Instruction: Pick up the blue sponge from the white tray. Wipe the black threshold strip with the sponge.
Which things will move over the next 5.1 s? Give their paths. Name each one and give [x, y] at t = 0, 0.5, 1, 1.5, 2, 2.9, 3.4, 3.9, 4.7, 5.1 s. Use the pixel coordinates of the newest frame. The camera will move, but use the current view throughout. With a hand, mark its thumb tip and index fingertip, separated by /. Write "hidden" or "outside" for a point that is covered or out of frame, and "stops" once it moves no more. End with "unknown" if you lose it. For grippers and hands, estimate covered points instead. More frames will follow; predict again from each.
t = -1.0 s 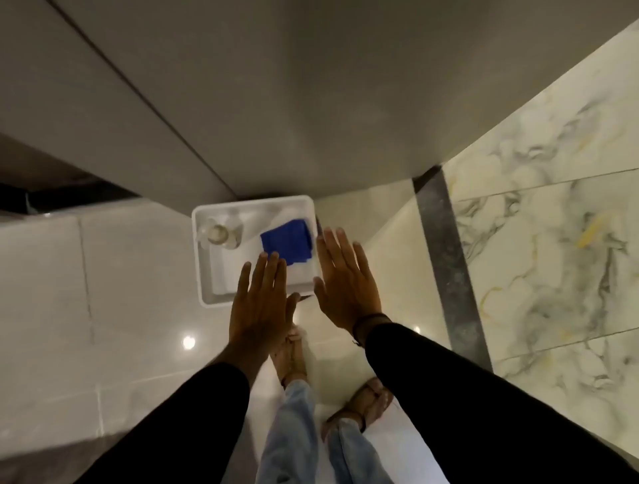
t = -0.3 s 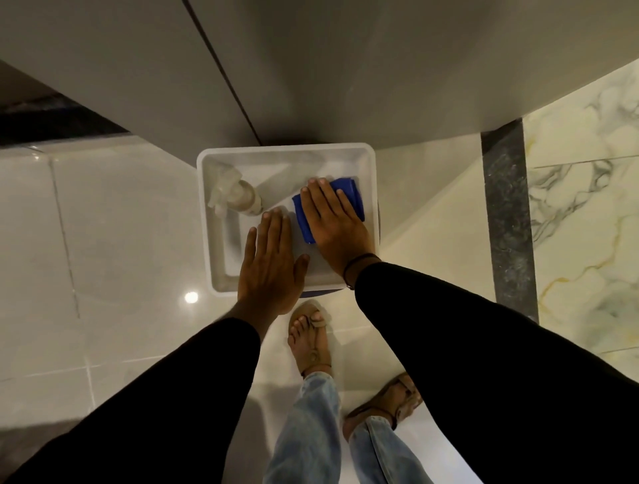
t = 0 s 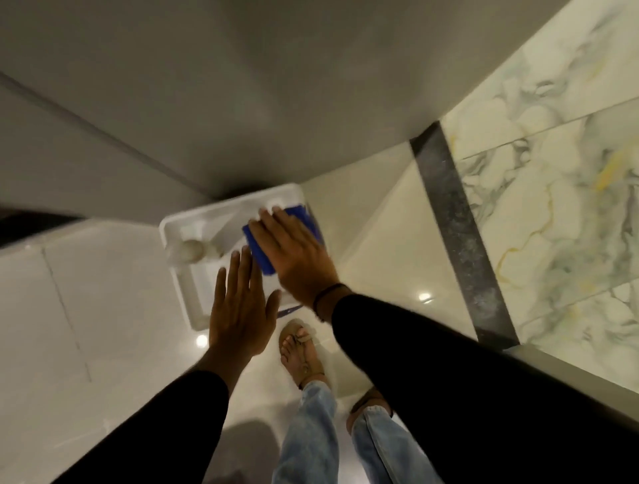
blue sponge: [282, 239] [524, 301] [529, 343] [506, 325] [476, 289] [500, 338] [489, 271] [488, 266] [449, 216] [469, 193]
left hand: [277, 287]/[253, 253] [474, 307]/[458, 267] [462, 295]/[461, 269] [423, 260]/[437, 242] [419, 258]/[435, 242] [421, 258]/[437, 243] [421, 256]/[437, 242] [410, 232]/[423, 216] [396, 208]/[413, 194] [398, 204]/[412, 189]
right hand: [274, 252]/[260, 221] [500, 309]/[528, 274] [507, 346]/[528, 328] [483, 320]/[511, 316] [457, 293]/[475, 276] [478, 336]/[503, 330] [464, 268]/[492, 259] [461, 262]/[488, 251] [426, 228]/[449, 208] [440, 200]/[464, 182]

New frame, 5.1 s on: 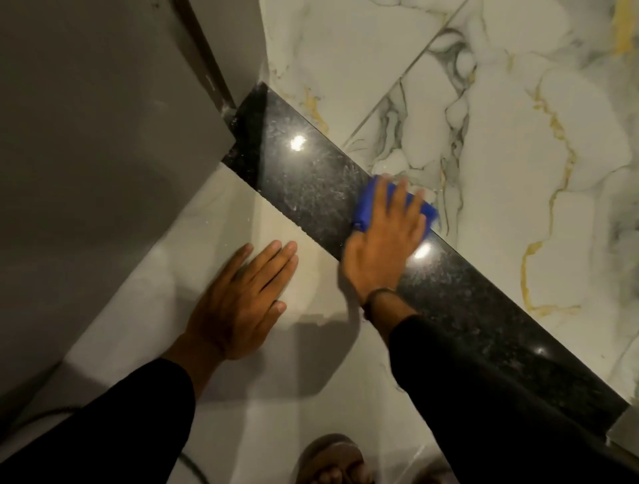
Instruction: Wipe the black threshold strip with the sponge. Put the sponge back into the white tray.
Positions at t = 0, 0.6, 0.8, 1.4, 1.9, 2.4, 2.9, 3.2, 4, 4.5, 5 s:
blue sponge: [395, 209] [322, 183] [344, 227] [309, 168] [305, 179] [412, 281] [478, 320] [452, 315] outside hidden outside
left hand: [275, 294]/[286, 250] [264, 285]/[267, 239] [263, 286]/[265, 239] [264, 286]/[267, 240] [265, 285]/[267, 240] [282, 303]/[283, 257] [343, 321]/[335, 277] [345, 324]/[335, 279] unknown
right hand: [351, 238]/[377, 183] [298, 216]/[302, 163] [326, 252]/[320, 197] [293, 189]/[285, 136] [295, 212]/[278, 159] [396, 303]/[388, 244] [452, 343]/[462, 290] [432, 344]/[445, 294] unknown

